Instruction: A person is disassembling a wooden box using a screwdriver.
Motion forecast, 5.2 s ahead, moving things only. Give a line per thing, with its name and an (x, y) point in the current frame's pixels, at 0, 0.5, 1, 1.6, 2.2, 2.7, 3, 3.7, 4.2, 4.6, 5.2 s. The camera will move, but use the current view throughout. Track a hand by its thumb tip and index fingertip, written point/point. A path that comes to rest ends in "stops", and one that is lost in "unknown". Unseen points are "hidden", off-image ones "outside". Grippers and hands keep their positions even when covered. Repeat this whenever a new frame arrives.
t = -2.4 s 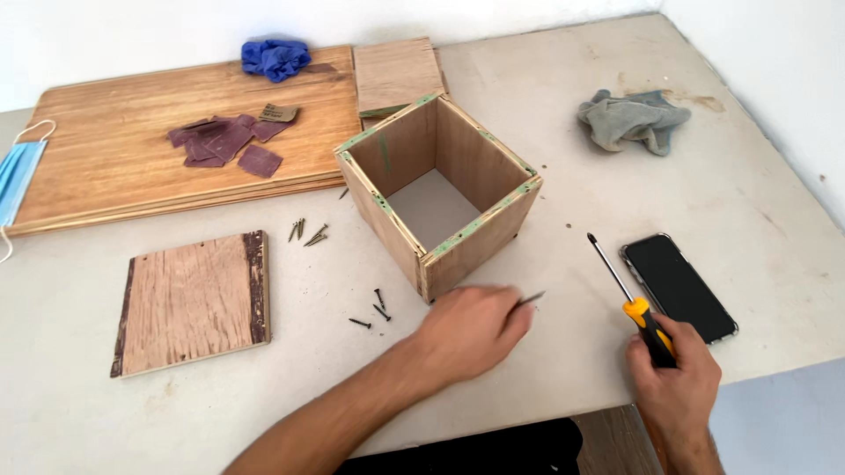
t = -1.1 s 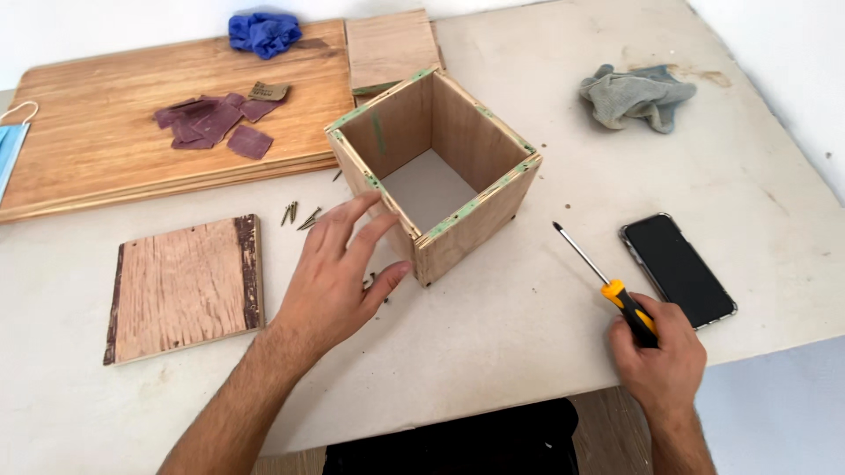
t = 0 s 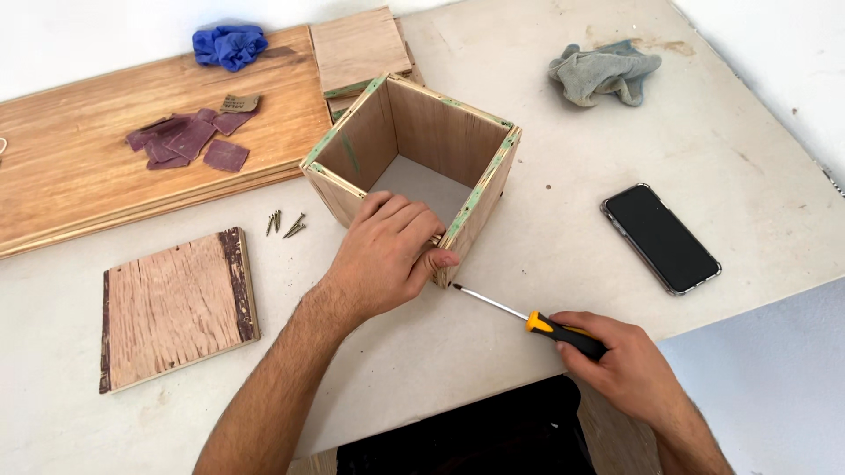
yellow and black screwdriver: (537, 322) (534, 321) (539, 313) (593, 158) outside outside outside (279, 3) outside outside outside
open plywood box: (413, 174) (412, 174) (412, 172) (450, 145) (354, 141) (341, 152) (306, 86) stops
black screw: (448, 286) (448, 286) (448, 286) (444, 240) (302, 123) (299, 115) (310, 106) (315, 117) (302, 110) (312, 123) (312, 119)
black screw: (502, 194) (502, 194) (502, 194) (556, 132) hidden hidden hidden hidden hidden hidden hidden
left hand: (457, 251)/(429, 242) (457, 252)/(430, 242) (463, 224)/(429, 241) (353, 113)/(337, 158) (287, 80)/(305, 104) (276, 95)/(279, 85) (250, 43)/(289, 93) (348, 97)/(307, 102) (338, 100)/(356, 109) (337, 106)/(352, 112) (346, 110)/(354, 117)
right hand: (564, 348)/(551, 320) (560, 343)/(547, 318) (589, 332)/(593, 320) (622, 103)/(691, 5) outside outside outside (258, 31)/outside (281, 5)/outside (273, 17)/outside (268, 23)/outside

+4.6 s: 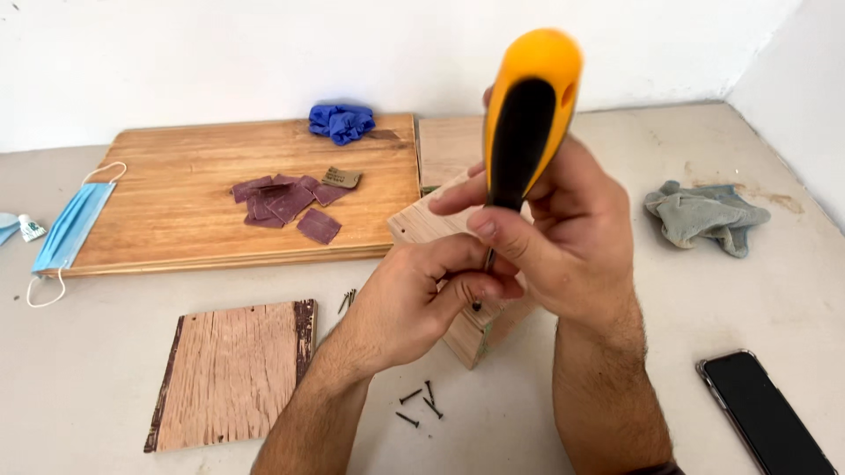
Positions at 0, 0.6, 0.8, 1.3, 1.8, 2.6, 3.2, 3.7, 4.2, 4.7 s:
yellow and black screwdriver: (508, 178) (488, 178) (508, 175) (506, 181) (480, 187) (528, 180) (702, 197) (699, 192) (667, 185) (656, 171)
left hand: (493, 278)/(506, 284) (502, 285)/(508, 292) (516, 303)/(496, 294) (507, 300)/(494, 298) (503, 298)/(492, 295) (487, 301)/(485, 311) (503, 312)/(497, 288) (506, 298)/(466, 302) (503, 292)/(449, 298) (434, 353)/(428, 366)
right hand: (475, 213)/(491, 140) (469, 219)/(485, 132) (467, 218)/(478, 135) (461, 230)/(459, 194) (441, 243)/(436, 210) (462, 224)/(460, 221) (626, 192)/(601, 125) (621, 183)/(593, 134) (583, 179)/(559, 144) (629, 150)/(621, 101)

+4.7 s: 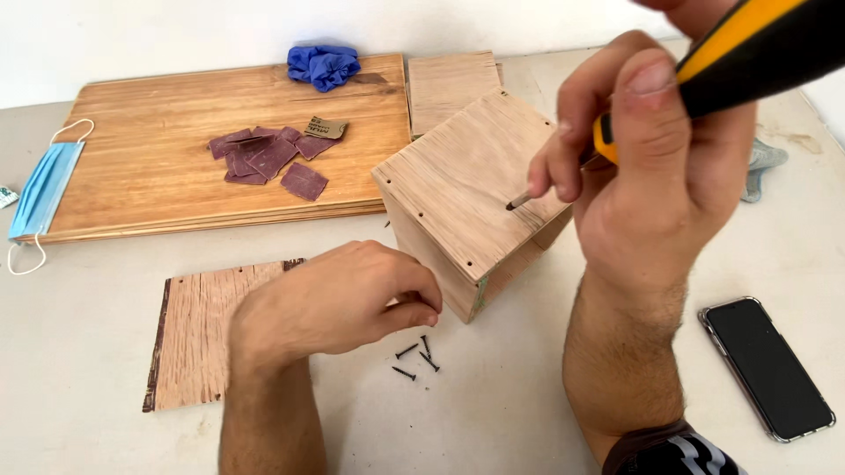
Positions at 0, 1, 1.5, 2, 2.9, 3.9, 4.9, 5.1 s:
yellow and black screwdriver: (687, 87) (716, 84) (725, 73) (699, 71) (700, 66) (692, 46) (688, 43) (678, 32)
left hand: (426, 313)/(420, 327) (496, 362)/(511, 337) (513, 374)/(538, 333) (522, 366)/(542, 345) (501, 266)/(497, 253) stops
right hand: (655, 58)/outside outside outside outside (770, 2)/(722, 9) (750, 10)/outside (747, 1)/outside outside

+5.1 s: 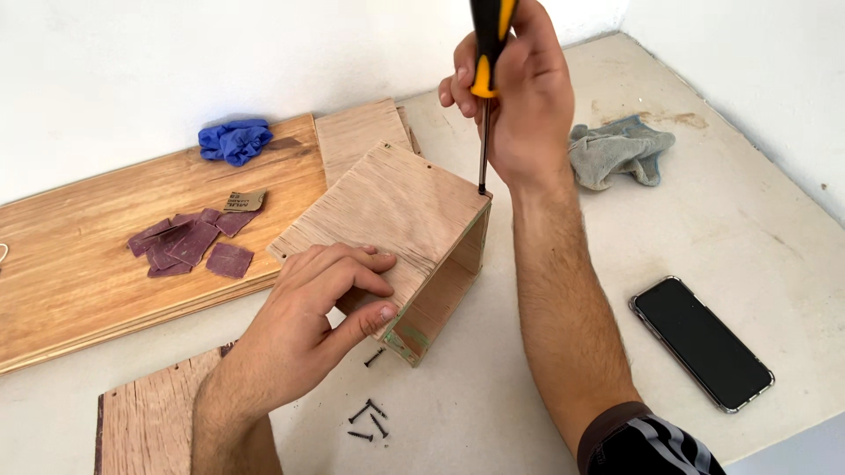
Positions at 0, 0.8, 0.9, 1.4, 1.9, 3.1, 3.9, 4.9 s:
yellow and black screwdriver: (486, 77) (490, 67) (487, 57) (494, 73) (485, 76) (477, 51) (481, 72) (486, 63)
right hand: (520, 40)/(483, 8) (501, 63)/outside (460, 73)/(470, 29) (522, 45)/outside (507, 63)/outside (461, 62)/(474, 9) (497, 44)/outside (477, 44)/(489, 9)

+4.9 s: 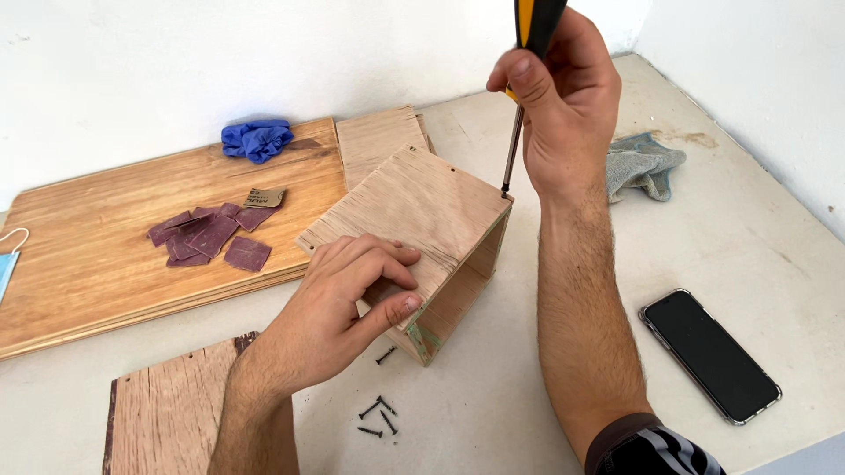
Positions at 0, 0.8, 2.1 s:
right hand: (514, 55)/(526, 23) (509, 65)/(542, 0) (554, 39)/(538, 4)

